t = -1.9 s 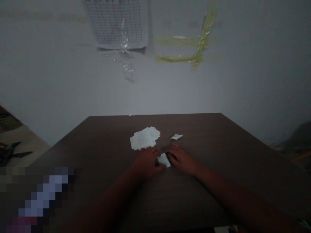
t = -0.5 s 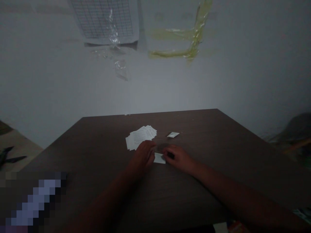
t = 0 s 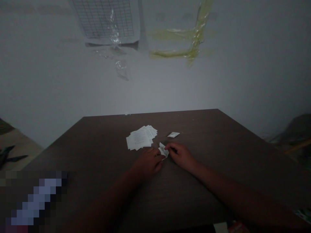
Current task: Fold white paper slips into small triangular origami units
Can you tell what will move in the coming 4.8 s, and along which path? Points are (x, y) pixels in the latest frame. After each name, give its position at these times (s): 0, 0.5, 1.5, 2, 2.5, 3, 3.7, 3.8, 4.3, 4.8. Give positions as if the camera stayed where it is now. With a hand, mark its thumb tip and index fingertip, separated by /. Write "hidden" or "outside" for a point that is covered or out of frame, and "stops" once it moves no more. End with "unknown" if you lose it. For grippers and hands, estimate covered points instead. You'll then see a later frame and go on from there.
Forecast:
small folded white paper slip: (163, 151) (162, 154) (158, 155) (159, 153) (159, 153) (159, 153) (160, 153) (160, 155) (157, 157) (158, 158)
left hand: (160, 163)/(165, 160) (156, 161)/(160, 163) (157, 160)/(158, 157) (156, 158)/(156, 156) (157, 157)/(161, 154) (157, 158)/(162, 154) (158, 159)/(162, 156) (157, 160)/(162, 157) (151, 166)/(158, 157) (150, 166)/(157, 162)
right hand: (168, 150)/(163, 151) (167, 157)/(164, 159) (165, 159)/(160, 157) (164, 162)/(159, 156) (164, 162)/(159, 156) (165, 162)/(160, 158) (169, 153)/(167, 152) (168, 155)/(164, 155) (167, 165)/(158, 163) (167, 168)/(158, 165)

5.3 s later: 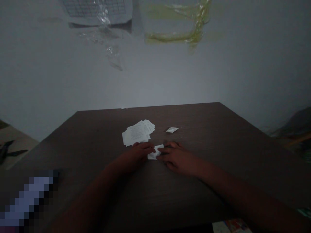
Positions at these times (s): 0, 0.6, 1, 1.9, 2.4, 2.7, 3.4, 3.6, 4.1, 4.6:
left hand: (145, 156)/(156, 155) (152, 155)/(154, 159) (154, 153)/(155, 156) (153, 158)/(154, 156) (154, 158)/(154, 156) (153, 157)/(154, 156) (153, 158)/(154, 155) (153, 158)/(154, 155) (152, 157)/(154, 155) (152, 156)/(154, 155)

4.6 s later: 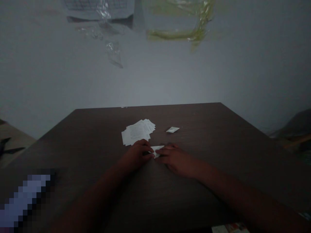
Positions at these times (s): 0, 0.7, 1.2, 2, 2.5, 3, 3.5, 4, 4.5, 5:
small folded white paper slip: (156, 151) (156, 150) (154, 151) (156, 151) (156, 151) (159, 148) (163, 148) (163, 156) (158, 159) (158, 160)
left hand: (151, 155)/(154, 154) (151, 156)/(153, 153) (142, 148)/(143, 149) (149, 155)/(151, 153) (147, 152)/(150, 152) (147, 151)/(150, 153) (145, 149)/(149, 149) (157, 162)/(160, 159) (153, 162)/(159, 155) (150, 166)/(158, 159)
right hand: (164, 162)/(155, 162) (164, 162)/(155, 162) (165, 162)/(155, 162) (164, 162)/(156, 164) (166, 162)/(155, 164) (167, 159)/(159, 160) (167, 158)/(160, 158) (166, 159)/(160, 160) (163, 162)/(158, 160) (162, 166)/(158, 162)

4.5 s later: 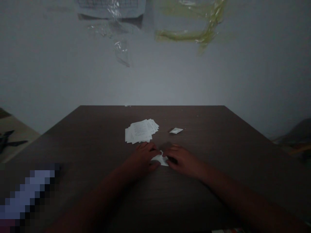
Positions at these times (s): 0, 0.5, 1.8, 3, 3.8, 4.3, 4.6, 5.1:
left hand: (155, 161)/(161, 155) (152, 165)/(160, 159) (154, 164)/(159, 158) (156, 161)/(159, 162) (157, 155)/(157, 154) (153, 157)/(157, 153) (151, 157)/(158, 151) (152, 158)/(160, 151)
right hand: (166, 162)/(160, 160) (164, 167)/(160, 162) (168, 167)/(162, 165) (165, 159)/(165, 163) (165, 157)/(163, 160) (165, 161)/(161, 159) (164, 162)/(159, 158) (172, 155)/(169, 155)

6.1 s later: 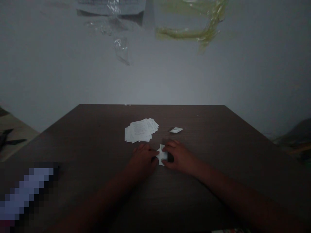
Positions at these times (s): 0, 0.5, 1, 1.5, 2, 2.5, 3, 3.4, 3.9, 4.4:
small folded white paper slip: (162, 155) (161, 156) (162, 156) (162, 158) (166, 147) (158, 158) (161, 155) (160, 151) (158, 148) (156, 148)
left hand: (154, 159)/(159, 155) (157, 161)/(159, 156) (156, 162)/(158, 155) (156, 162)/(161, 148) (155, 156)/(160, 144) (152, 165)/(160, 157) (152, 160)/(157, 159) (152, 155)/(155, 158) stops
right hand: (162, 161)/(161, 155) (161, 162)/(160, 156) (166, 146)/(166, 146) (163, 152)/(167, 152) (169, 150)/(167, 150) (163, 160)/(161, 159) (164, 161)/(159, 159) (163, 152)/(163, 155) (162, 160)/(157, 158) (161, 165)/(152, 156)

